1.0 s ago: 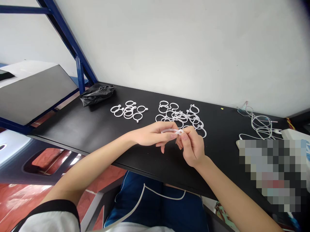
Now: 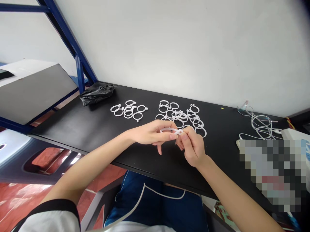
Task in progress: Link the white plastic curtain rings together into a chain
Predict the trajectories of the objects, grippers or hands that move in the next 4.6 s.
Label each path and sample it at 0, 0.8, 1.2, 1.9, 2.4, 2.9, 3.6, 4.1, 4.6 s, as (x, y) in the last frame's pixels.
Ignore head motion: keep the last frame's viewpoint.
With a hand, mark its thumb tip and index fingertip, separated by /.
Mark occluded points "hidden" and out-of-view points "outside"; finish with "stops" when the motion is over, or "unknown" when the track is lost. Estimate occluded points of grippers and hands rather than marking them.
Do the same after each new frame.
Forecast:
white plastic curtain ring: (169, 131) (168, 132) (168, 131) (168, 130) (170, 130) (171, 128) (146, 105) (141, 108) (141, 109)
left hand: (179, 137)/(177, 139) (178, 138)/(177, 140) (177, 138)/(176, 140) (176, 132)/(172, 138) (175, 131)/(172, 138) (174, 129)/(173, 137) (150, 107)/(147, 102) (146, 110)/(144, 107) (161, 123)/(162, 118)
right hand: (182, 135)/(181, 143) (181, 135)/(181, 145) (181, 135)/(180, 145) (180, 135)/(175, 142) (179, 135)/(175, 141) (178, 134)/(175, 141) (177, 131)/(175, 137) (173, 134)/(174, 142) (170, 136)/(172, 144)

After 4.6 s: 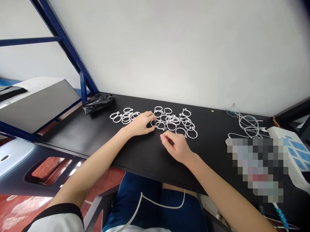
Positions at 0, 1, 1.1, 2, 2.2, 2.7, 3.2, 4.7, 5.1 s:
white plastic curtain ring: (155, 122) (156, 129) (156, 130) (154, 120) (156, 123) (157, 128) stops
left hand: (155, 126)/(156, 122) (157, 125)/(161, 127) (156, 124)/(161, 127) (156, 119)/(158, 119) (156, 120)/(158, 121) (158, 125)/(159, 125) (164, 132)/(167, 121) (166, 135)/(165, 126) (165, 133)/(162, 126)
right hand: (162, 137)/(164, 144) (164, 132)/(167, 129) (163, 132)/(167, 129) (156, 139)/(156, 133) (163, 132)/(160, 126) (162, 132)/(160, 131) (166, 128)/(164, 127) (165, 129)/(165, 130) (167, 129)/(167, 128)

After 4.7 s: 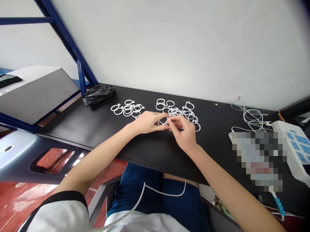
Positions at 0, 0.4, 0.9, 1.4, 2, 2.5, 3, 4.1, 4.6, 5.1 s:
white plastic curtain ring: (163, 121) (163, 119) (161, 118) (159, 118) (159, 119) (159, 118) (157, 119) (150, 120) (142, 107) (142, 110)
left hand: (169, 127)/(168, 119) (169, 125)/(166, 118) (166, 121)/(164, 114) (165, 120)/(163, 115) (165, 120)/(163, 115) (165, 121)/(163, 116) (166, 123)/(163, 118) (168, 129)/(165, 122) (151, 107)/(147, 107) (146, 111)/(147, 108)
right hand: (169, 122)/(169, 122) (171, 122)/(171, 121) (171, 122)/(167, 120) (171, 123)/(165, 120) (171, 122)/(166, 121) (171, 123)/(166, 121) (170, 124)/(165, 124) (168, 129)/(164, 127) (165, 130)/(162, 126) (164, 132)/(161, 128)

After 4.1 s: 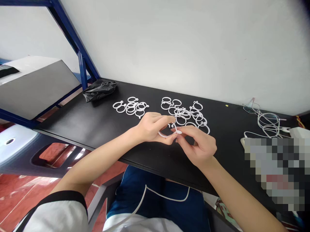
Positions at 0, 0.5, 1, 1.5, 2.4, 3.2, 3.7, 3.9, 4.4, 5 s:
white plastic curtain ring: (167, 131) (149, 107) (148, 111) (149, 111) (149, 111) (149, 111) (149, 111) (149, 111) (149, 111) hidden
left hand: (177, 134)/(174, 126) (156, 107)/(152, 106) (151, 110)/(151, 107) (156, 113)/(152, 107) (168, 113)/(167, 111) (180, 130)/(185, 117) (179, 131)/(187, 116) (178, 134)/(186, 116) (178, 135)/(182, 117) (177, 131)/(179, 118)
right hand: (177, 134)/(173, 132) (171, 132)/(168, 128) (170, 134)/(167, 130) (172, 134)/(167, 132) (176, 128)/(172, 130) (184, 126)/(187, 121) (185, 126)/(184, 124) stops

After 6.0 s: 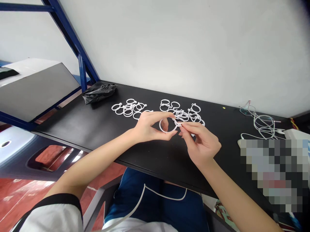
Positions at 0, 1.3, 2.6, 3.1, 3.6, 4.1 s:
white plastic curtain ring: (168, 124) (168, 126) (170, 125) (154, 114) (148, 111) hidden
left hand: (176, 131)/(176, 121) (175, 130)/(175, 122) (176, 137)/(178, 124) (160, 117)/(154, 112) (154, 114)/(147, 109) (167, 122)/(166, 112)
right hand: (182, 130)/(181, 127) (182, 131)/(180, 128) (181, 128)/(180, 125) (179, 127)/(176, 128) (178, 127)/(173, 127) (177, 140)/(177, 147)

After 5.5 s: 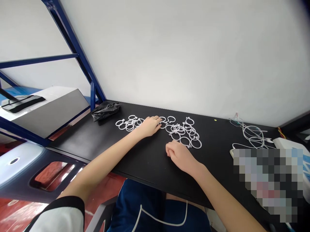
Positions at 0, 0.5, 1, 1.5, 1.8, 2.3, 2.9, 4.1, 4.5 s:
white plastic curtain ring: (162, 119) (161, 119) (169, 130) (170, 130) (169, 129) (169, 133) (168, 138) (164, 136) (169, 130)
left hand: (160, 124)/(162, 122) (158, 122)/(161, 123) (170, 130)/(173, 130) (170, 131)/(173, 132) (172, 134)/(174, 126) (175, 142)/(176, 130) (173, 146)/(175, 134) (170, 144)/(178, 136) (173, 138)/(175, 129)
right hand: (172, 150)/(171, 157) (172, 150)/(171, 158) (173, 136)/(174, 126) (174, 135)/(174, 136) (174, 134)/(175, 137) (168, 139)/(172, 140) (167, 140)/(168, 147) (171, 137)/(170, 136) (177, 132)/(178, 131)

